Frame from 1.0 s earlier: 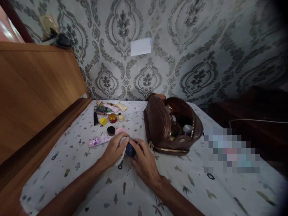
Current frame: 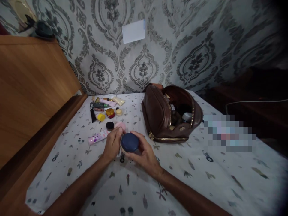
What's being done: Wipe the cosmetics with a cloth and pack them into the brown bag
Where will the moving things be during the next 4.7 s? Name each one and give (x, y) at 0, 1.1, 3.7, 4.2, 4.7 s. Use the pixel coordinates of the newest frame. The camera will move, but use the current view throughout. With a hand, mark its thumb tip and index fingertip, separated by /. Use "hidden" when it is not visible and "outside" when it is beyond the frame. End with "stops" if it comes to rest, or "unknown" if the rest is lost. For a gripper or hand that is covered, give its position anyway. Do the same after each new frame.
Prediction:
peach jar with dark blue lid: (130, 143) (127, 139) hidden hidden (164, 92)
white cloth: (121, 144) (124, 152) (155, 157) (159, 159) (157, 158)
left hand: (121, 127)/(125, 137) (126, 132)/(128, 132) (151, 159)/(153, 155) (159, 158)/(156, 163) (159, 158)/(155, 163)
right hand: (125, 151)/(129, 133) (126, 152)/(135, 138) unknown

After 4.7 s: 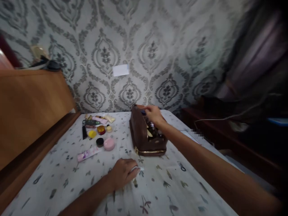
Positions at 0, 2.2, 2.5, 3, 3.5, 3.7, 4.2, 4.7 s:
round pink jar: (109, 144) (118, 146) (118, 147) (114, 150) (118, 146) (120, 144) (118, 150) (119, 146)
white cloth: (138, 169) hidden (114, 154) (107, 153) (111, 150) (115, 149) (116, 156) (114, 152)
right hand: (142, 107)/(141, 107) (113, 153)/(116, 142) (112, 155)/(116, 142) (114, 157)/(114, 142) (119, 148)/(118, 142) (120, 145)/(119, 142) (120, 144)/(117, 147) (120, 142)/(117, 144)

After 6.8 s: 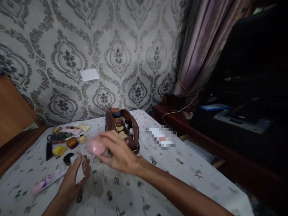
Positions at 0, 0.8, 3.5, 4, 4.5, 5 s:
round pink jar: (96, 146) hidden hidden hidden (120, 122) (120, 122)
white cloth: (79, 169) (84, 170) hidden (87, 171) (79, 165) (50, 152)
left hand: (86, 154)/(82, 166) (89, 153)/(85, 161) unknown
right hand: (97, 153)/(94, 140) (117, 118)/(115, 116) (116, 120)/(118, 116) (114, 116)/(117, 116) (88, 148)/(92, 154) (84, 163)/(88, 171)

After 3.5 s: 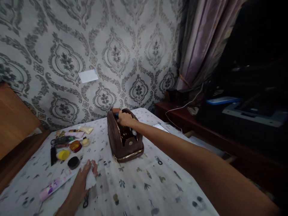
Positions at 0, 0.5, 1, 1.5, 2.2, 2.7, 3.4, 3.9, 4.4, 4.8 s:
red jar with gold lid: (76, 146) (76, 146) (76, 146) (76, 146) (78, 144) (78, 143) (92, 169) (97, 160) (94, 164) (90, 165)
white cloth: hidden (91, 176) (83, 171) (53, 159) (77, 142) (73, 140) (86, 167) (88, 166) (85, 166) (81, 167)
right hand: (117, 121)/(119, 116) (115, 118)/(119, 117) (90, 153)/(94, 159) (87, 168)/(93, 175) (91, 169)/(92, 176) (89, 171)/(88, 162) (85, 182)/(86, 160) (87, 176)/(92, 152) (82, 179)/(88, 155) (84, 173)/(93, 162)

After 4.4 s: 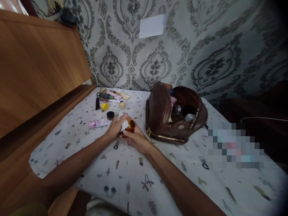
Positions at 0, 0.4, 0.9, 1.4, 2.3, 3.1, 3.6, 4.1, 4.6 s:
red jar with gold lid: (130, 125) (127, 124) (129, 121) (124, 124) (126, 123) (125, 123) (124, 127) (131, 122) (130, 123)
white cloth: (124, 123) (120, 122) (123, 121) (117, 119) (120, 120) (118, 119) (120, 117) (125, 125) (124, 122)
left hand: (128, 113)/(127, 122) (124, 110)/(122, 117) (125, 111)/(127, 116) (120, 109)/(119, 113) (121, 108)/(125, 114) (122, 109)/(124, 113) (124, 113)/(125, 113) (128, 114)/(128, 109) (124, 111)/(128, 112)
right hand: (122, 131)/(126, 116) (124, 127)/(130, 123) (129, 122)/(132, 123) (124, 126)/(128, 123) (128, 122)/(127, 121) (128, 122)/(126, 121) (124, 129)/(123, 117) (133, 118)/(131, 119) (130, 120)/(129, 119)

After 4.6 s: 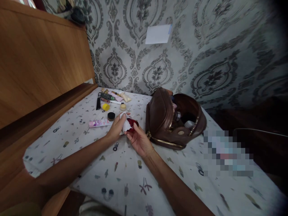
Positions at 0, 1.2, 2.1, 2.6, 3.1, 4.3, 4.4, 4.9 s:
red jar with gold lid: (132, 125) (132, 129) (179, 108) (179, 111) hidden (176, 114) stops
white cloth: (126, 124) (125, 117) (130, 133) (131, 133) (131, 134) (127, 128) (129, 129) (129, 130)
left hand: (127, 113)/(130, 114) (130, 129)/(126, 120) (140, 121)/(133, 126) (138, 122)/(133, 127) (139, 121)/(133, 128) (135, 125)/(130, 128) (137, 126)/(130, 129) (138, 127)/(132, 128)
right hand: (133, 123)/(131, 121) (128, 138)/(125, 117) (177, 115)/(175, 107) (177, 117)/(173, 106) (185, 110)/(178, 112) (132, 124)/(133, 136) stops

